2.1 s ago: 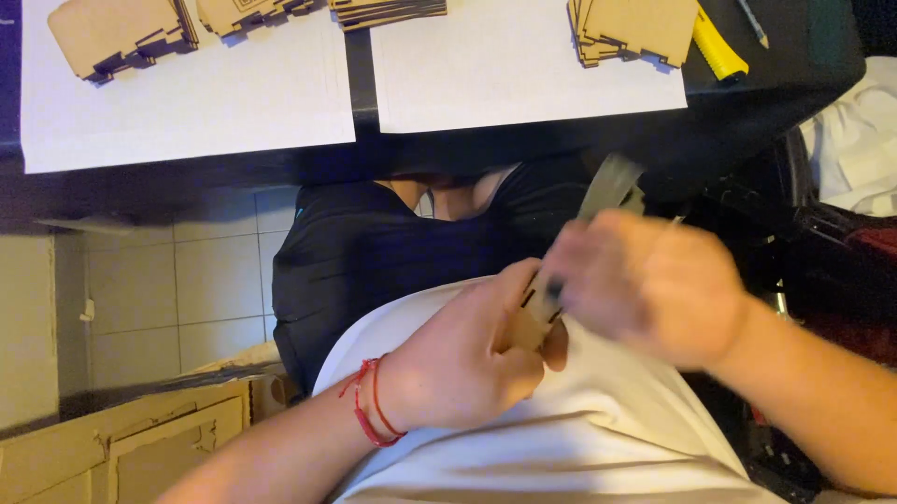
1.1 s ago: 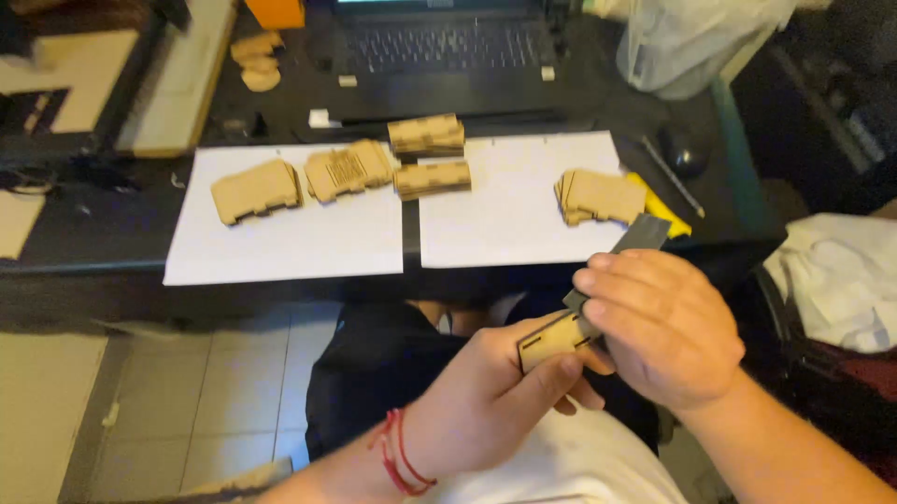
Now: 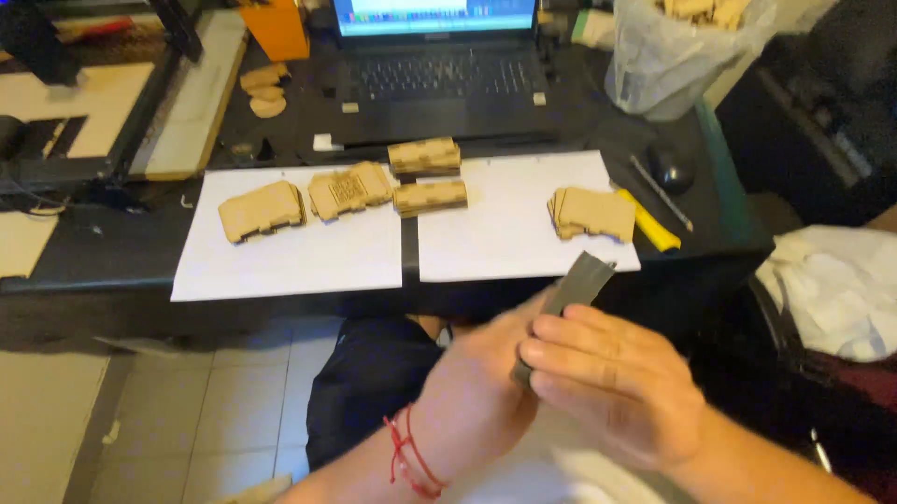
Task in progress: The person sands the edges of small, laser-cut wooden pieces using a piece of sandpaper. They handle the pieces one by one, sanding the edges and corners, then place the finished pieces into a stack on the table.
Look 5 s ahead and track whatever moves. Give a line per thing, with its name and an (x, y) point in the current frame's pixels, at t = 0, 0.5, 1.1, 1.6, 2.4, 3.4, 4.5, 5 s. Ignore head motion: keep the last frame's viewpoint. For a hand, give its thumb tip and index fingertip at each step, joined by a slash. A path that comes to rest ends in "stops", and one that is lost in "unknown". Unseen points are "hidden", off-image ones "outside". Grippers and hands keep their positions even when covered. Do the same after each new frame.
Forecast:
slotted rectangular wooden piece: (557, 310) (556, 297) (538, 337) (535, 320) (520, 323) (522, 315) (522, 317) (533, 325)
dark gray sandpaper strip: (569, 301) (575, 297) (591, 262) (596, 243) (581, 274) (573, 272) (585, 277) (609, 267)
left hand: (533, 350)/(561, 326) (512, 349)/(546, 279) (553, 361)/(565, 340) (547, 350)/(579, 303) (536, 365)/(544, 315) (515, 338)/(534, 296) (495, 340)/(523, 288) (498, 336)/(538, 297)
right hand: (614, 380)/(554, 353) (602, 372)/(562, 351) (578, 361)/(555, 339) (615, 341)/(561, 335) (555, 339)/(548, 328) (548, 341)/(532, 333) (562, 358)/(537, 337) (583, 342)/(561, 331)

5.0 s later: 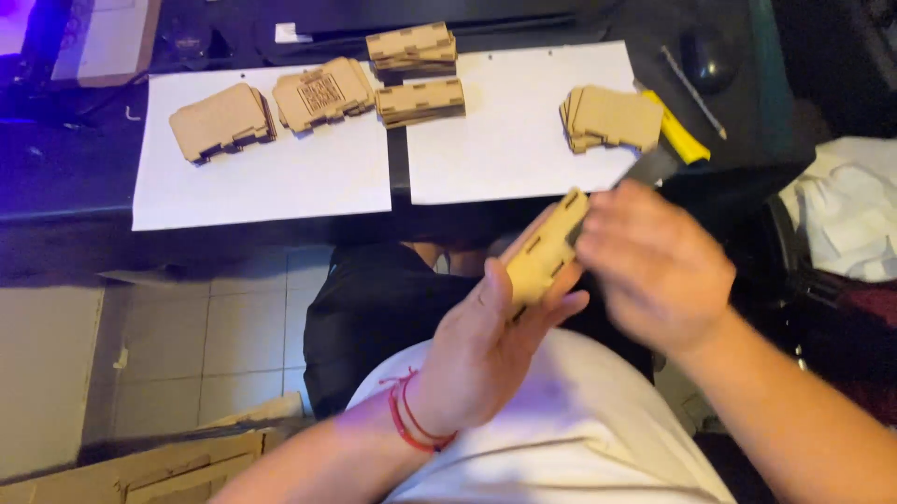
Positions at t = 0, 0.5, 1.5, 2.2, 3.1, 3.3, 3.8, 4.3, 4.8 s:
slotted rectangular wooden piece: (547, 252) (541, 274) (560, 257) (541, 250) (538, 266) (528, 268) (539, 269) (554, 241) (596, 237)
dark gray sandpaper strip: (638, 179) (612, 187) (622, 216) (594, 217) (577, 211) (566, 228) (586, 222) (557, 234) (565, 245)
left hand: (505, 267)/(553, 218) (554, 323)/(560, 221) (543, 293)/(571, 231) (557, 289)/(568, 228) (549, 293)/(567, 273) (546, 296)/(562, 291) (550, 299)/(573, 291) (573, 312)/(580, 248) (550, 287)/(559, 245)
right hand: (600, 268)/(575, 255) (575, 269)/(560, 257) (608, 263)/(588, 265) (541, 301)/(514, 285) (556, 286)/(540, 256) (543, 303)/(533, 272) (549, 298)/(549, 269) (580, 237)/(571, 229) (623, 227)/(623, 221)

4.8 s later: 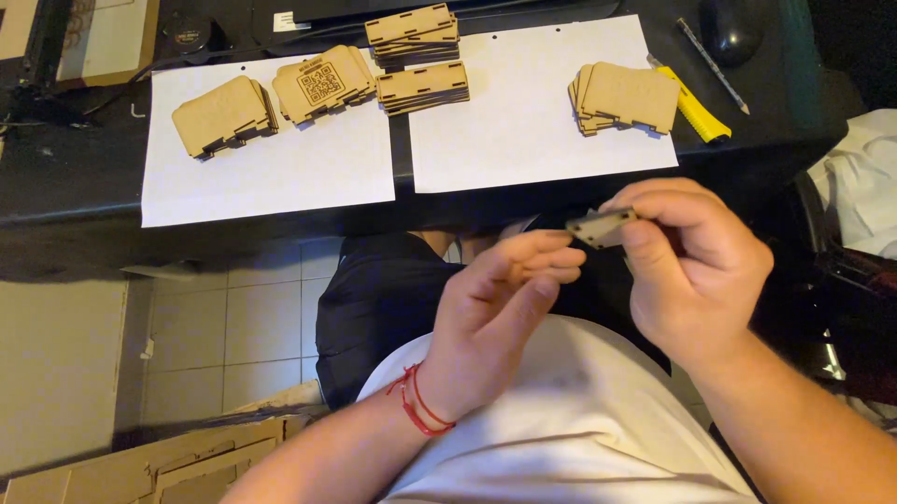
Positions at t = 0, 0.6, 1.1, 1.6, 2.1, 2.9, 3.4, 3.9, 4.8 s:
slotted rectangular wooden piece: (603, 228) (533, 255) (553, 270) (567, 271) (495, 241) (467, 173) (472, 133) (489, 162) (481, 166)
dark gray sandpaper strip: (571, 237) (582, 253) (600, 239) (592, 241) (589, 238) (601, 217) (578, 221) (555, 224) (551, 252)
left hand: (554, 282)/(564, 238) (526, 254)/(519, 261) (532, 276)/(529, 283) (546, 284)/(540, 264) (517, 255)/(505, 225) (472, 171)/(444, 160) (480, 134)/(448, 119) (504, 149)/(488, 134) (493, 159)/(483, 148)
right hand: (631, 218)/(631, 211) (584, 267)/(592, 233) (616, 245)/(609, 227) (606, 251)/(597, 237) (596, 248)/(591, 220) (618, 204)/(600, 193) (579, 191)/(557, 194) (542, 171)/(497, 172) (539, 201)/(507, 220)

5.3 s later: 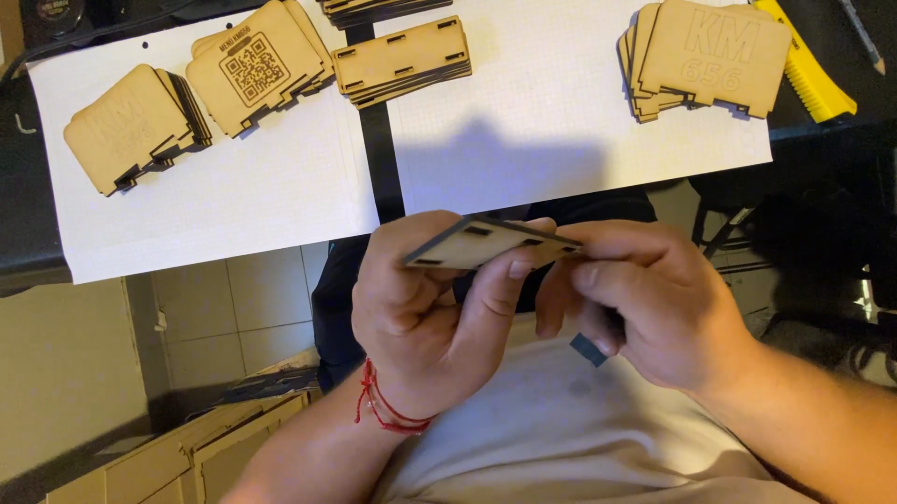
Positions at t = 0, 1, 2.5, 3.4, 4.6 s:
slotted rectangular wooden piece: (492, 245) (476, 239) (386, 216) (445, 270) (461, 269)
dark gray sandpaper strip: (590, 347) (566, 369) hidden (620, 217) (622, 209)
left hand: (517, 266)/(488, 242) (498, 251)/(445, 221) (391, 210)/(352, 189) (464, 279)/(424, 257) (477, 275)/(440, 255)
right hand: (573, 269)/(537, 271) (530, 301)/(535, 310) unknown

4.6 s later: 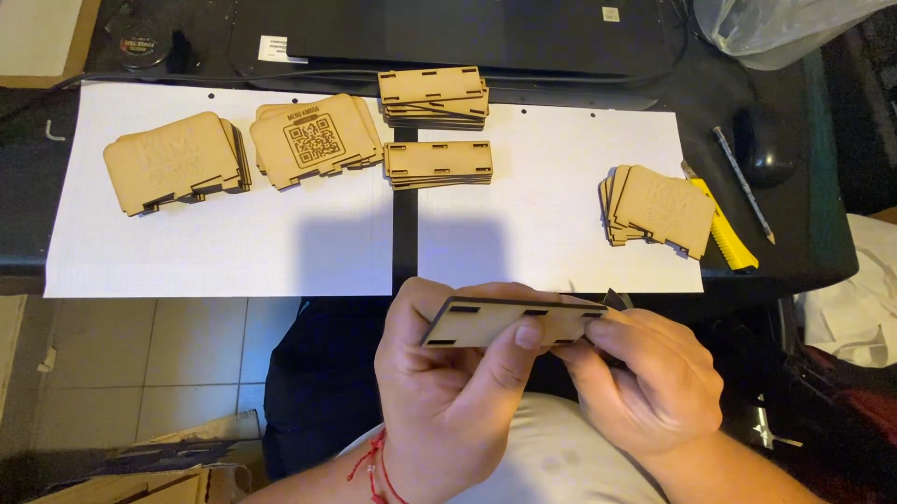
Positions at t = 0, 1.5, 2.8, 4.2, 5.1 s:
slotted rectangular wooden piece: (516, 322) (527, 312) (545, 320) (538, 322) (536, 323)
dark gray sandpaper strip: (614, 301) (630, 304) stops
left hand: (531, 329)/(498, 309) (542, 325)/(500, 311) (561, 329)/(521, 311) (556, 331)/(517, 312) (556, 329)/(512, 316)
right hand: (557, 336)/(593, 327) (558, 346)/(592, 339) (581, 329)/(596, 345) stops

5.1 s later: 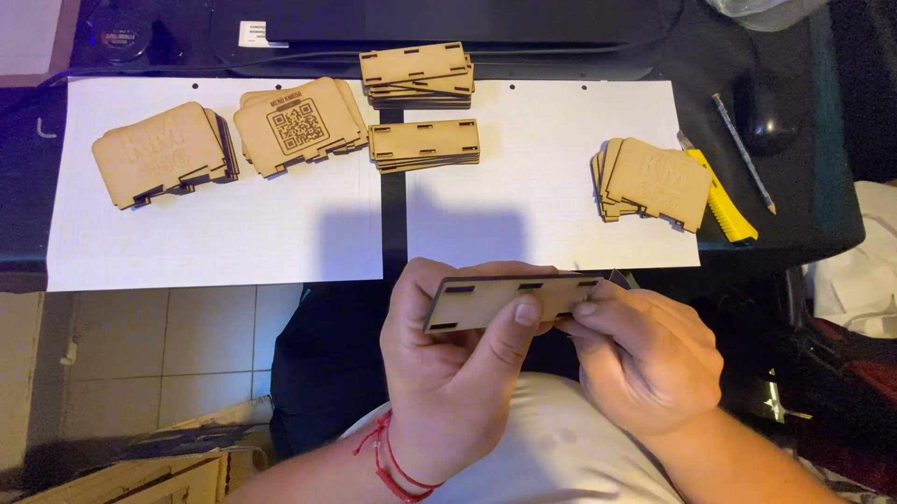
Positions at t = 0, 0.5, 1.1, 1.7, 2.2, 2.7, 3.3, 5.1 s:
slotted rectangular wooden piece: (512, 302) (504, 273) (497, 283) (454, 304) (375, 307) (410, 265) (480, 283) hidden
dark gray sandpaper strip: (621, 280) (621, 302) (621, 329) (634, 322) hidden hidden hidden hidden
left hand: (531, 308)/(489, 297) (507, 271)/(475, 250) (499, 288)/(456, 264) (468, 306)/(422, 296) (388, 298)/(375, 282) (411, 253)/(396, 249) (492, 280)/(460, 268) (658, 203)/(603, 234)
right hand: (570, 308)/(587, 310) (577, 308)/(580, 313) (594, 307)/(616, 308) (644, 262)/(632, 292) outside (637, 171)/(633, 172) (548, 301)/(544, 298) (566, 338)/(561, 344)

